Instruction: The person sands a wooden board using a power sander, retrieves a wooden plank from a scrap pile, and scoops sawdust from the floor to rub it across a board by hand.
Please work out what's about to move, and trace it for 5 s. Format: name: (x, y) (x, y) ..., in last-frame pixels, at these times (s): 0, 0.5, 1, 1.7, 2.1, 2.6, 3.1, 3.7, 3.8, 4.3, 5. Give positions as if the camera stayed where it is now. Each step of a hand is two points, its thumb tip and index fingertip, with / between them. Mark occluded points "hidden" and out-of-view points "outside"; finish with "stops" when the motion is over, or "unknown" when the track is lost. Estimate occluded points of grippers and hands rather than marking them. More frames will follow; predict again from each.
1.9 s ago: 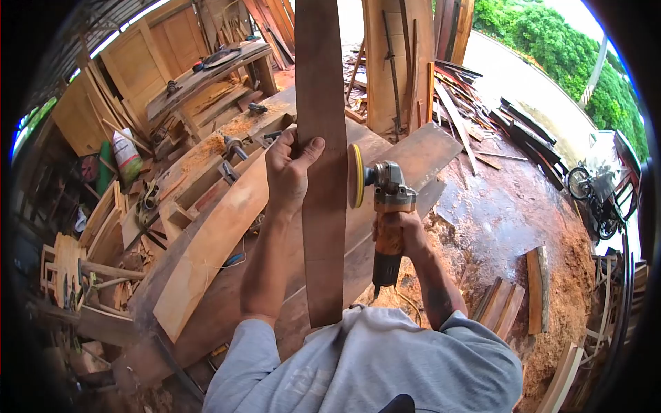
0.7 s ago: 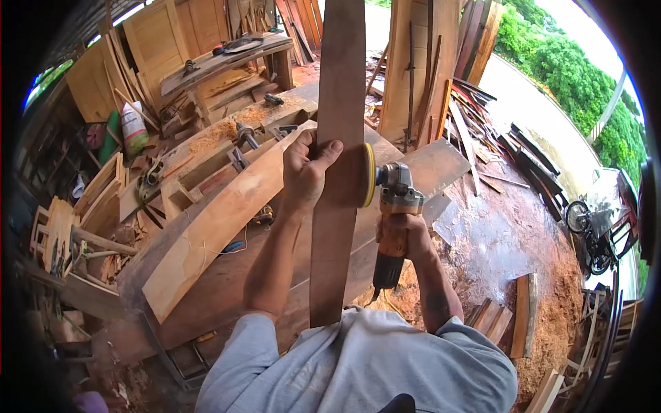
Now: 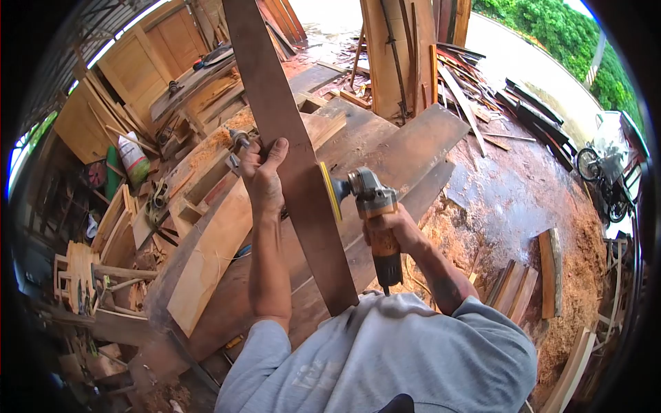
orange power sander with yellow disc: (378, 214) (374, 210) (362, 200) (372, 239) (423, 252) (463, 300) (443, 298) (430, 281) (429, 279) (430, 277) (442, 302)
narrow pinkish-brown wooden board: (283, 134) (281, 140) (276, 151) (283, 170) (322, 168) (372, 200) (363, 202) (380, 207) (380, 205) (382, 207) (388, 211)
left hand: (282, 140)/(279, 136) (276, 146)/(275, 141) (276, 152)/(272, 148) (276, 160)/(275, 156) (315, 157)/(313, 153) (375, 182)/(364, 172) (346, 264)/(328, 247) (382, 257)/(376, 248) (382, 257)/(377, 248) (385, 257)/(377, 245) (393, 255)/(381, 244)
right hand: (373, 224)/(367, 216) (369, 216)/(363, 210) (356, 204)/(352, 200) (369, 243)/(364, 241) (420, 256)/(417, 253) (460, 299)/(456, 297) (440, 298)/(433, 296) (428, 279)/(423, 279) (426, 276)/(422, 277) (426, 278)/(423, 279) (439, 305)/(434, 303)

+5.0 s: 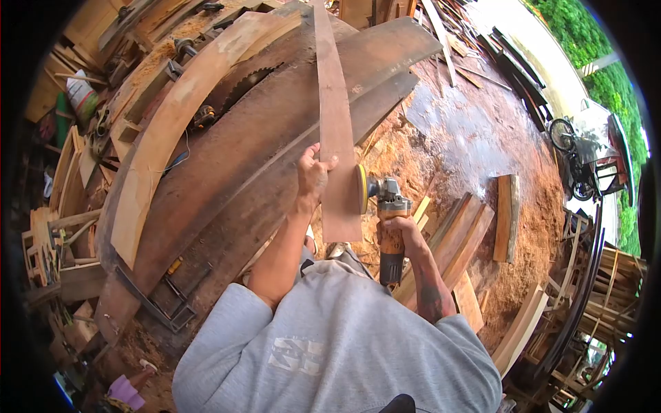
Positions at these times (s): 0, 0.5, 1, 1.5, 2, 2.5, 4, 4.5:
orange power sander with yellow disc: (391, 219) (402, 251) (434, 284) (433, 296) (412, 302) (393, 355) (430, 286) (426, 289)
narrow pinkish-brown wooden board: (335, 108) (336, 111) (312, 106) (259, 148) (299, 96) stops
left hand: (335, 158)/(323, 144) (342, 156)/(333, 144) (311, 167)/(293, 150) (207, 244)/(199, 220) (360, 334)/(366, 309) (347, 354)/(354, 337) (371, 326)/(381, 313) (367, 332)/(372, 318)
right hand: (388, 223)/(383, 220) (399, 259)/(394, 250) (429, 291)/(425, 284) (431, 301)/(426, 293) (419, 301)/(413, 296) (399, 362)/(405, 354) (421, 295)/(422, 294) (418, 295)/(420, 291)

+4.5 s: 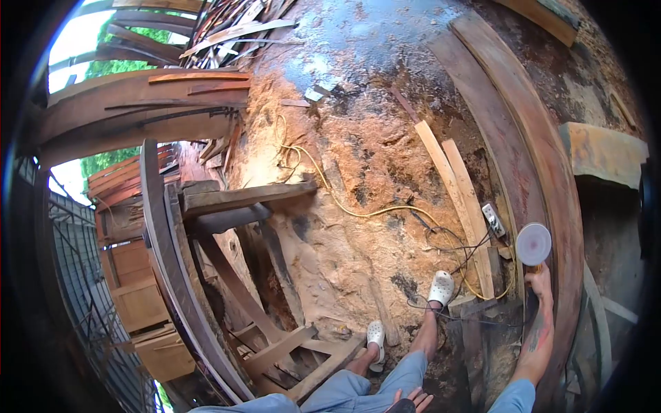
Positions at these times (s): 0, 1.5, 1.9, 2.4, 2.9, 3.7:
left hand: outside/(429, 397) outside/(427, 406) outside/(417, 389) (340, 350)/(328, 321) (289, 224)/(299, 218) unknown
right hand: (527, 277)/(530, 263) (530, 303)/(550, 284) (470, 382)/(489, 372) (448, 372)/(459, 364) (384, 239)/(407, 238) outside

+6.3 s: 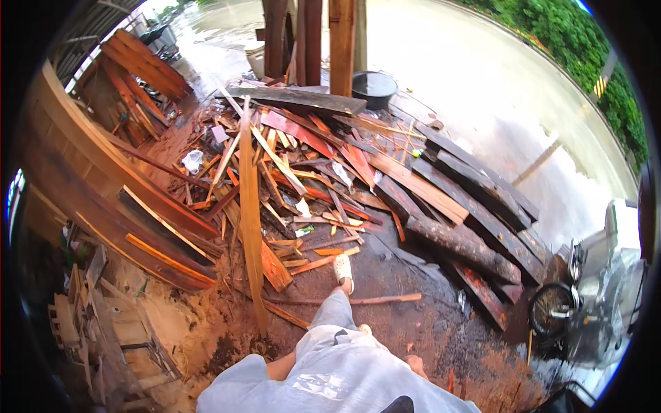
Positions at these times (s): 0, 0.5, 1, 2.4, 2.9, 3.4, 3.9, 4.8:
dark weathered plank: (297, 99) (297, 99) (297, 99) (306, 102) (273, 130) (262, 127) stops
long orange-brown tapered plank: hidden hidden hidden hidden (326, 108) (326, 108) (326, 108) (306, 95)
right hand: (400, 360)/(401, 363) (392, 274)/(395, 273) (390, 255)/(390, 255) (352, 105)/(351, 111) (296, 153)/(303, 162) (344, 138)/(353, 139) (320, 98)/(326, 104) (315, 92)/(318, 95)

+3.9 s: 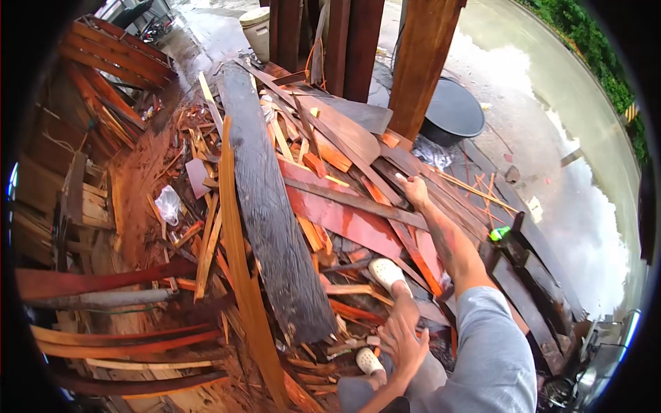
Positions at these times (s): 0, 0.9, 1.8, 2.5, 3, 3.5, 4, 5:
long orange-brown tapered plank: (384, 163) (359, 141) (520, 371) hidden outside outside outside hidden
left hand: (426, 334)/(399, 318) (420, 300)/(394, 287) outside outside outside outside outside outside
right hand: (398, 176)/(406, 186) (382, 147)/(387, 154) unknown

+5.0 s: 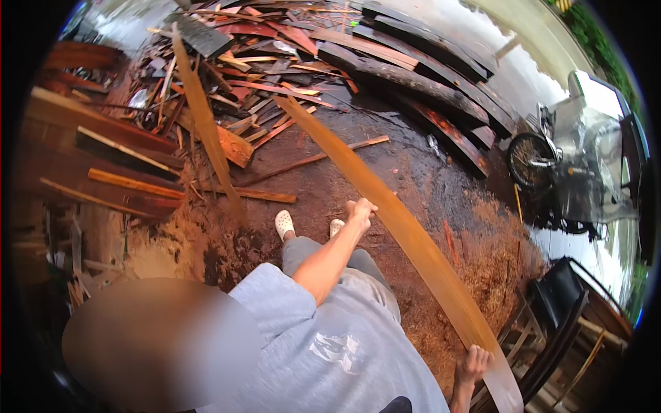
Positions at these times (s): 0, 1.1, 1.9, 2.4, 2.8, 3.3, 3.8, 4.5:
long orange-brown tapered plank: (408, 235) hidden hidden (153, 359) (136, 353) (140, 340) (137, 337) (135, 323)

